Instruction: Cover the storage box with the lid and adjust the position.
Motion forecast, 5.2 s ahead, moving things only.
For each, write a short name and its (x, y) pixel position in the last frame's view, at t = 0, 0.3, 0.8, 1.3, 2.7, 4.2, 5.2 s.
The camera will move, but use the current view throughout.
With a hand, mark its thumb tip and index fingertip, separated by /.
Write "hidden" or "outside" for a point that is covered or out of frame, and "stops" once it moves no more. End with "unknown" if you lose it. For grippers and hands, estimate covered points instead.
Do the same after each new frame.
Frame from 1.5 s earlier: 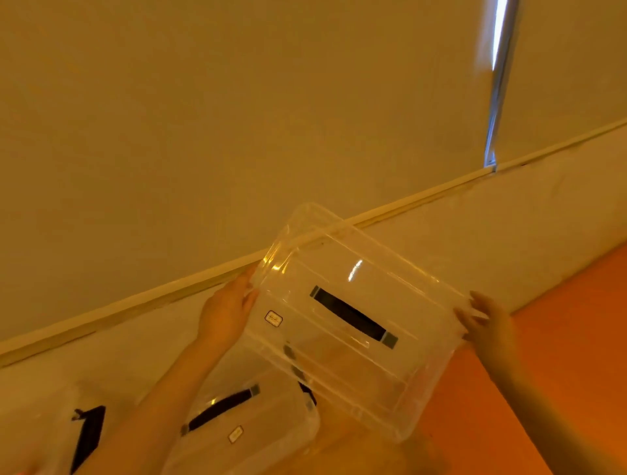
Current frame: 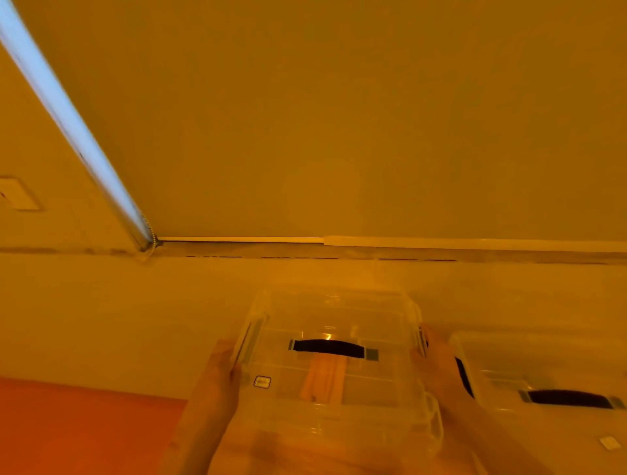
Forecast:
left hand: (239, 360)/(247, 346) (239, 356)/(241, 345) (243, 358)/(245, 349) (241, 361)/(241, 347) (240, 377)/(238, 366) (282, 344)/(278, 342) (267, 338)/(262, 315)
right hand: (413, 348)/(415, 329) (411, 339)/(415, 323) (410, 334)/(416, 324) (412, 339)/(415, 339) (408, 341)/(406, 347) (404, 354)/(421, 359) (407, 349)/(430, 344)

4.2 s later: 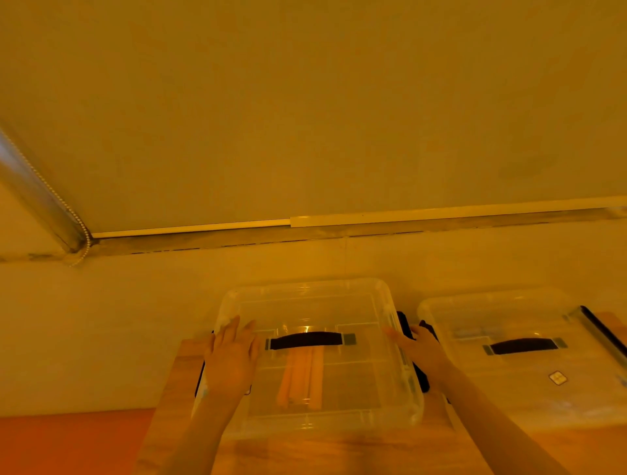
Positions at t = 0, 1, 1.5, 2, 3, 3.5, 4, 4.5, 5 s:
left hand: (258, 337)/(252, 334) (240, 332)/(231, 308) (240, 330)/(235, 303) (240, 331)/(232, 303) (200, 343)/(209, 335) (216, 342)/(209, 336) (221, 329)/(206, 307) (217, 341)/(208, 311) (229, 328)/(216, 305)
right hand: (382, 327)/(396, 330) (383, 322)/(403, 314) (383, 306)/(395, 312) (384, 308)/(392, 315) (273, 338)/(286, 350) (273, 340)/(287, 350) (295, 326)/(305, 314) (302, 326)/(313, 322) (298, 329)/(304, 307)

